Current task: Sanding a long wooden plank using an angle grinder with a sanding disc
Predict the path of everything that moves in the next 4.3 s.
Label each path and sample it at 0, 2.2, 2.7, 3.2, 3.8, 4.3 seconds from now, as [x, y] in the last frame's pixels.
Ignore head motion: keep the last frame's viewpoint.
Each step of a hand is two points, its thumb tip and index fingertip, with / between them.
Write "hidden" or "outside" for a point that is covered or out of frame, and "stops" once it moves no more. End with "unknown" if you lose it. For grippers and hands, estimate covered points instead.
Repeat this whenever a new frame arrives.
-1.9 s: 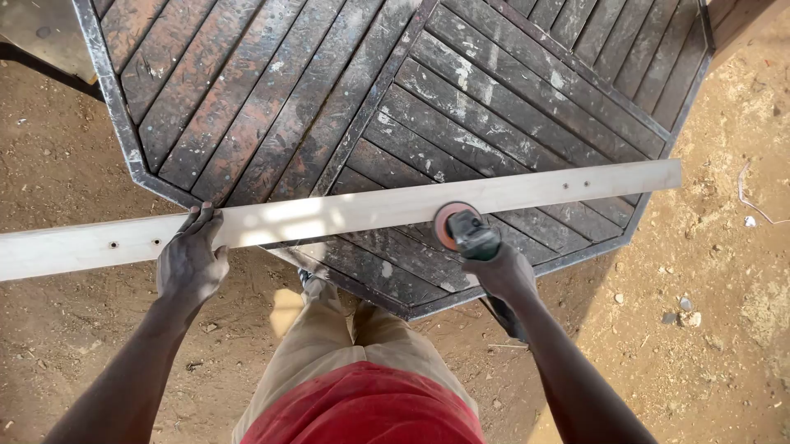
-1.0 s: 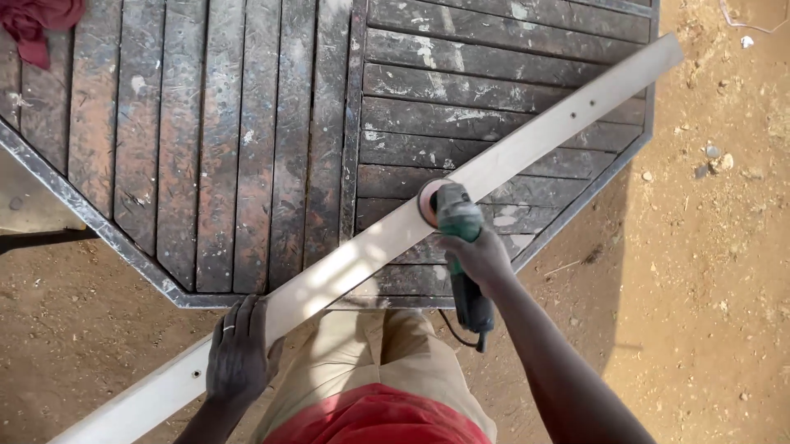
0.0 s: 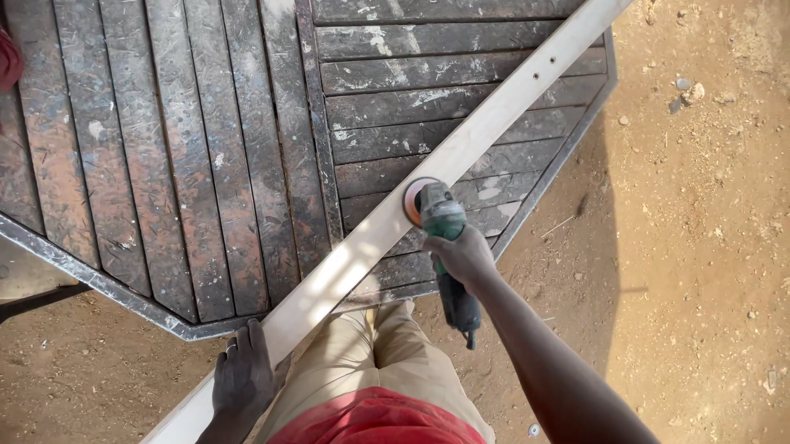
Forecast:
long pale wooden plank: [390, 222] hidden [495, 122] [537, 94] [520, 92] [523, 93]
green angle grinder with sanding disc: [449, 250] [514, 210] [557, 199] [497, 242] [537, 161] [467, 245]
right hand: [424, 249]/[432, 253] [492, 211]/[498, 208] [531, 198]/[536, 197] [477, 249]/[484, 241] [512, 159]/[522, 160] [441, 255]/[447, 249]

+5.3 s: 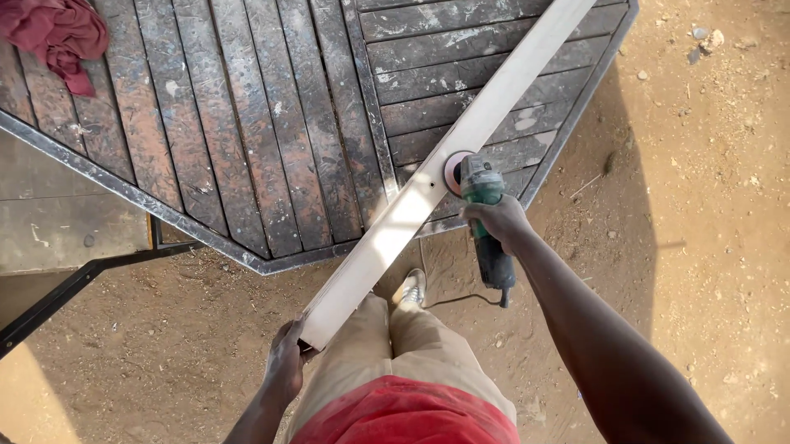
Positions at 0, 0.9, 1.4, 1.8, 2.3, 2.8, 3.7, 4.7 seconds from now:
long pale wooden plank: [543, 47] [565, 28] [568, 26] [564, 31] [538, 47] [517, 52] [504, 66] [494, 101]
green angle grinder with sanding disc: [486, 216] [457, 275] [503, 187] [433, 300] [419, 292] [427, 265] [388, 318] [401, 349]
left hand: [299, 318]/[308, 316] [299, 316]/[306, 316] [301, 317]/[308, 318] [298, 318]/[303, 318] [279, 320]/[304, 322] [252, 326]/[307, 323] [251, 319]/[309, 320] [250, 306]/[305, 313]
right hand: [462, 223]/[469, 220] [440, 283]/[441, 275] [475, 193]/[484, 192] [414, 315]/[419, 285] [389, 301]/[402, 288] [395, 267]/[414, 263] [359, 345]/[381, 306] [370, 376]/[388, 333]

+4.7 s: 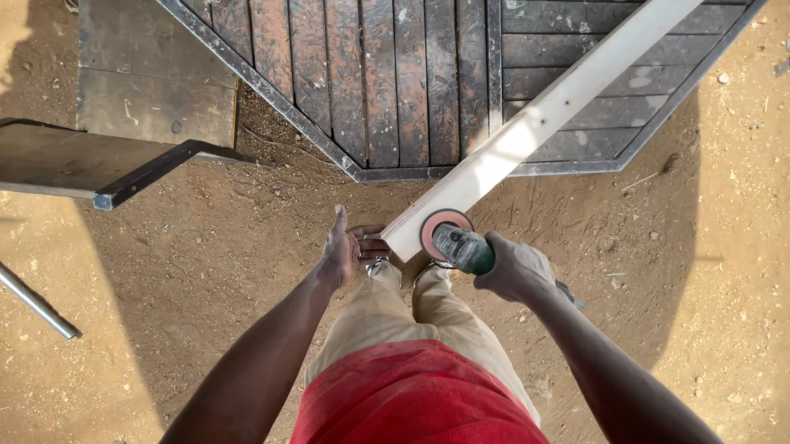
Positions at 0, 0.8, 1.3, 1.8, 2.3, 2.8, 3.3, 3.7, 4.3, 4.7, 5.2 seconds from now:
long pale wooden plank: [654, 22] [663, 16] outside outside outside outside outside outside [636, 10] [647, 0] [632, 12]
green angle grinder with sanding disc: [497, 263] [489, 265] [571, 240] [560, 223] [497, 232] [530, 218] [504, 231] [491, 250] [488, 263] [466, 281] [467, 278]
left hand: [338, 206]/[385, 226] [339, 206]/[384, 226] [395, 212]/[395, 224] [386, 218]/[402, 239] [348, 206]/[389, 226] [343, 205]/[389, 225] [341, 205]/[388, 225] [340, 203]/[387, 224] [339, 208]/[384, 229] stops
right hand: [465, 282]/[482, 249] [475, 286]/[474, 254] [541, 243]/[559, 233] [526, 232]/[552, 213] [474, 257]/[483, 223] [495, 241]/[519, 209] [470, 255]/[486, 217] [454, 271]/[479, 239] [452, 270]/[478, 253] [437, 284]/[461, 265] [439, 282]/[462, 263]

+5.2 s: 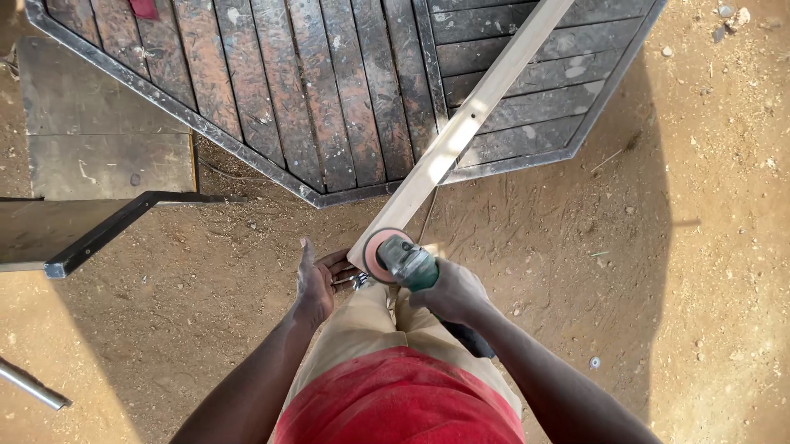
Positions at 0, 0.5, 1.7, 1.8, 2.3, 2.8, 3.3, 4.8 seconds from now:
long pale wooden plank: [547, 15] outside outside outside outside outside outside outside
green angle grinder with sanding disc: [433, 290] [453, 269] [530, 135] [505, 174] [554, 108] [513, 179] [503, 156] [500, 192]
left hand: [302, 240]/[352, 251] [306, 239]/[351, 251] [337, 245]/[354, 245] [337, 244]/[354, 244] [339, 241]/[349, 245] [339, 241]/[352, 244] [338, 237]/[353, 242] [399, 236]/[367, 216]
right hand: [406, 298]/[428, 275] [424, 286]/[442, 264] [513, 141]/[516, 140] [507, 176]/[502, 180] [527, 118]/[536, 113] [488, 185]/[494, 185] [493, 168]/[494, 164] [476, 186]/[502, 181]

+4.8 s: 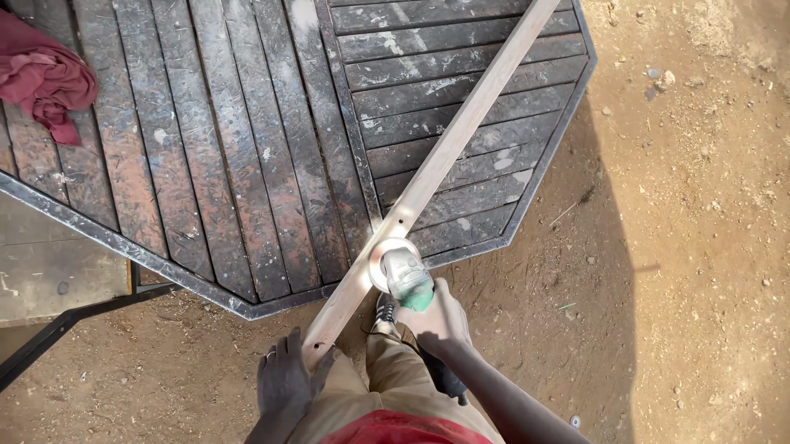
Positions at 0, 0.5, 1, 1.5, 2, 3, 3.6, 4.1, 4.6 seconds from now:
long pale wooden plank: [481, 100] [471, 108] [509, 80] [509, 72] [518, 58] [537, 22] stops
green angle grinder with sanding disc: [422, 314] [430, 280] [453, 260] [480, 212] [519, 136] [503, 171] [496, 190] [538, 111] [559, 59]
left hand: [332, 352]/[299, 330] [338, 349]/[314, 330] [339, 339]/[317, 331] [340, 338]/[307, 312] [415, 233]/[380, 202] [419, 216]/[385, 178] stops
right hand: [394, 313]/[426, 299] [399, 252]/[415, 256] [424, 244]/[449, 239] [450, 200]/[478, 198] [491, 124]/[515, 130] [475, 161]/[495, 154] [471, 184]/[491, 177] [508, 106]/[521, 110] [528, 57]/[543, 63]

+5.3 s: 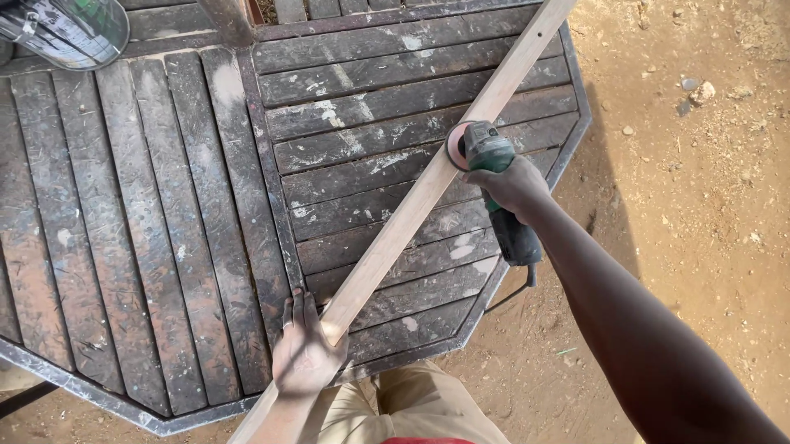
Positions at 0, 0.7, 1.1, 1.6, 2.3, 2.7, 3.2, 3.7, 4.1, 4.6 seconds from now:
long pale wooden plank: [444, 166] [403, 206] [331, 271] [296, 335] [296, 335] [336, 295] [348, 279] [290, 382] [243, 443] outside
green angle grinder with sanding disc: [501, 187] [513, 154] [419, 263] [268, 443] outside outside outside outside outside outside
left hand: [343, 334]/[304, 293] [348, 338]/[303, 302] [305, 396]/[256, 366] outside outside outside outside/[214, 435] outside outside outside
right hand: [458, 186]/[482, 194] [469, 162]/[501, 144] [377, 289]/[410, 247] outside/[260, 439] outside outside outside outside outside outside

